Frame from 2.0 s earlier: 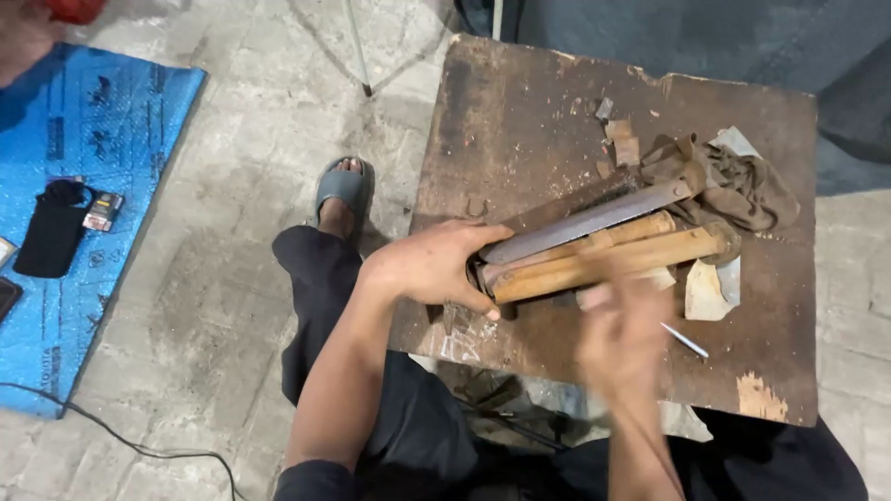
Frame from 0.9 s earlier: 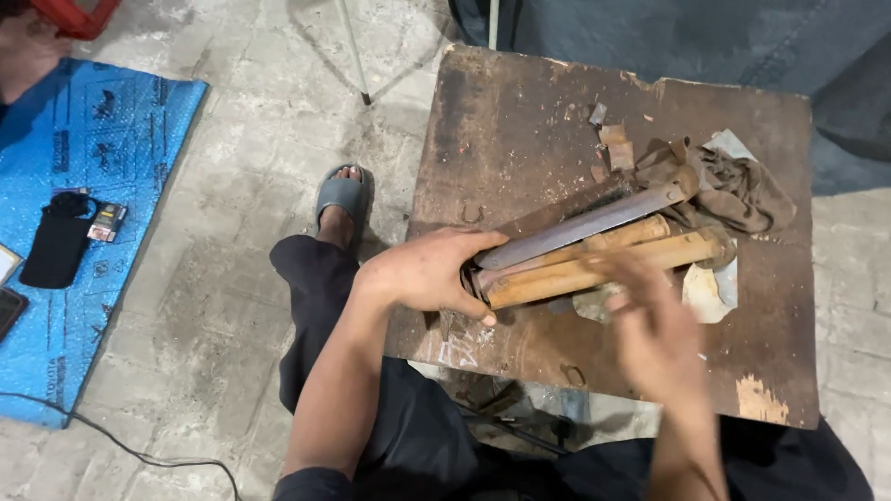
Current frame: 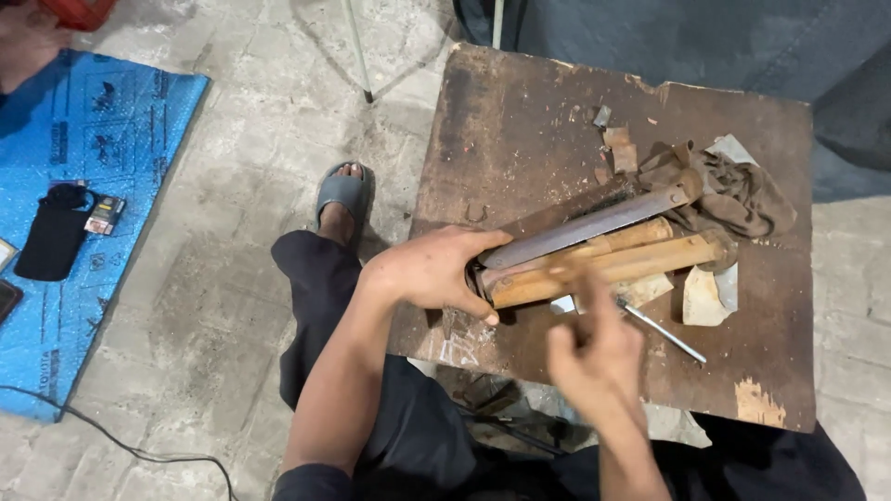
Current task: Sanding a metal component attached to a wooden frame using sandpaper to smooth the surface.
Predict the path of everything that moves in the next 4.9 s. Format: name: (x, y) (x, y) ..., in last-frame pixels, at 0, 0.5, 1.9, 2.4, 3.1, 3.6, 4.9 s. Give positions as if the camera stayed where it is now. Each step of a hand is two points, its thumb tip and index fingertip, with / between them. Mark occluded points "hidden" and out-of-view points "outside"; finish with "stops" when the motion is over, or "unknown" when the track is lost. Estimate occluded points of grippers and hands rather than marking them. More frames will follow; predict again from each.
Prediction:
small brown piece of sandpaper: (571, 264) (584, 260) (598, 262) (556, 269) (609, 252) (537, 269) (531, 273)
right hand: (565, 330)/(566, 260) (594, 304)/(601, 247) (571, 319)/(600, 257) (554, 335)/(561, 266) (604, 311)/(624, 250) (520, 357)/(547, 279) (532, 358)/(555, 280)

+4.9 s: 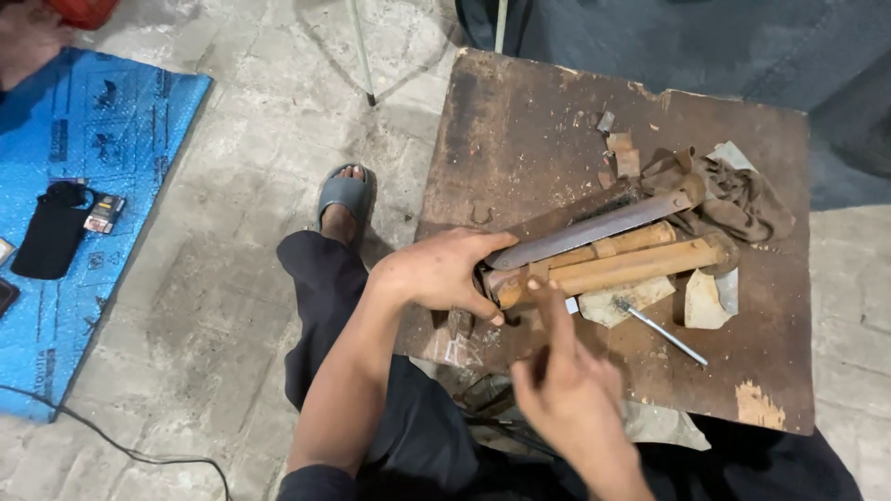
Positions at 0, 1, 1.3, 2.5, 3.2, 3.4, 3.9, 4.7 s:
small brown piece of sandpaper: (536, 274) (532, 262) (532, 262) (608, 249) (574, 257) (538, 269) (605, 250) (546, 269)
right hand: (536, 357)/(560, 280) (558, 323)/(575, 271) (570, 274)/(579, 248) (585, 298)/(602, 261) (548, 295)/(555, 271) (508, 315)/(522, 271) (579, 285)/(589, 253) (523, 323)/(540, 266)

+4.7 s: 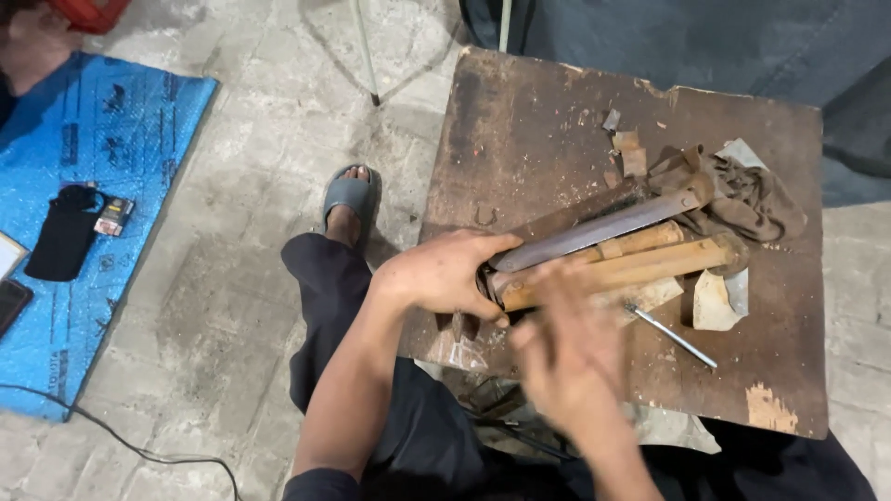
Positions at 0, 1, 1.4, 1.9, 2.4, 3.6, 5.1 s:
small brown piece of sandpaper: (551, 271) (540, 287) (515, 292) (591, 265) (512, 296) (560, 277) (624, 289)
left hand: (490, 323)/(513, 260) (490, 323)/(513, 248) stops
right hand: (528, 326)/(544, 269) (525, 345)/(529, 290) (491, 362)/(499, 312) (577, 305)/(575, 269) (510, 344)/(503, 307) (567, 321)/(555, 293) (607, 303)/(630, 285)

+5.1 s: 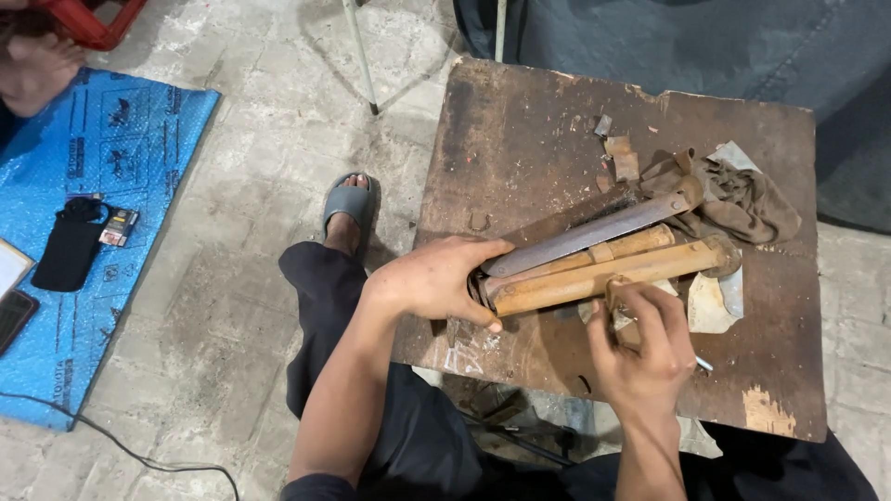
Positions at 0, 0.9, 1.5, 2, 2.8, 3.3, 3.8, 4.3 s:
small brown piece of sandpaper: (617, 291) (535, 300) (529, 316) (527, 316) (559, 294) (520, 308) (519, 298) (570, 271)
right hand: (600, 305)/(621, 287) (531, 325)/(532, 306) (532, 328)/(522, 343) (531, 328)/(519, 325) (566, 309)/(557, 286) (531, 330)/(519, 303) (528, 331)/(518, 291) (577, 292)/(565, 286)

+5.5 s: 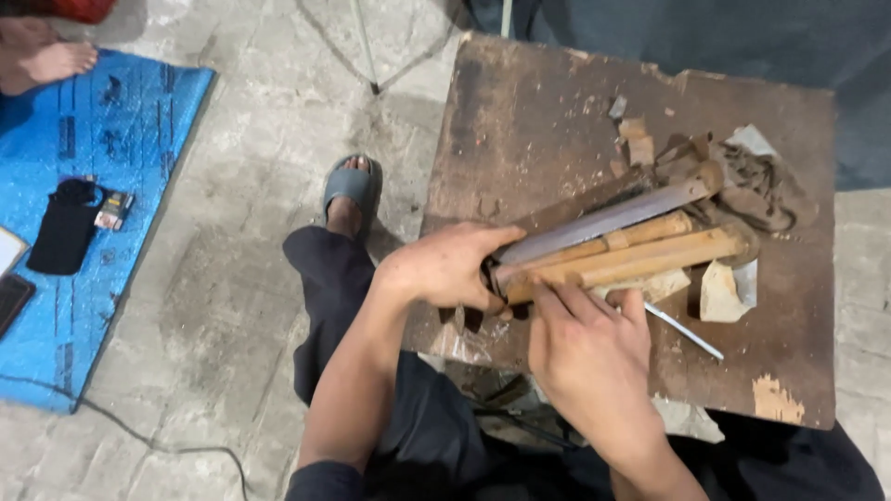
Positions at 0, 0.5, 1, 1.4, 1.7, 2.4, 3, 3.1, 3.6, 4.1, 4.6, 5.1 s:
small brown piece of sandpaper: (537, 280) (539, 264) (531, 265) (529, 267) (531, 267) (530, 269) (533, 274) (536, 271) (545, 271) (549, 261) (548, 265) (555, 266)
left hand: (496, 317)/(518, 255) (492, 314)/(520, 252) (506, 327)/(517, 242) stops
right hand: (544, 312)/(542, 273) (534, 304)/(542, 252) (527, 295)/(531, 254) (523, 303)/(537, 254) (526, 301)/(540, 257) (536, 312)/(542, 258) (533, 311)/(545, 266) (535, 307)/(546, 262) (552, 306)/(559, 265) (524, 315)/(538, 267) (495, 344)/(535, 265) (509, 329)/(533, 256)

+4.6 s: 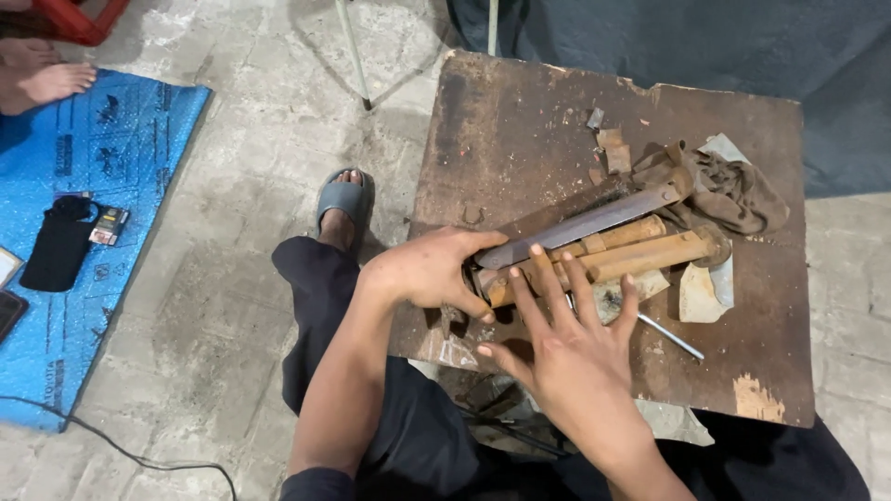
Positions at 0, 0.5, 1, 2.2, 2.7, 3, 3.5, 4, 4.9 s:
small brown piece of sandpaper: (530, 273) (538, 274) (549, 271) (680, 235) (672, 240) (672, 240) (587, 283) (536, 275) (576, 274)
left hand: (477, 320)/(499, 248) (480, 319)/(502, 248) (483, 325)/(505, 256) (489, 321)/(501, 237) (485, 324)/(507, 255) (490, 326)/(504, 250) (508, 339)/(512, 250) (491, 337)/(504, 249) (486, 332)/(494, 249)
right hand: (480, 350)/(518, 272) (495, 336)/(516, 264) (519, 334)/(529, 261) (675, 257)/(676, 231) (669, 276)/(672, 232) (676, 280)/(672, 232) (611, 316)/(586, 297) (546, 314)/(533, 282) (574, 320)/(563, 275)

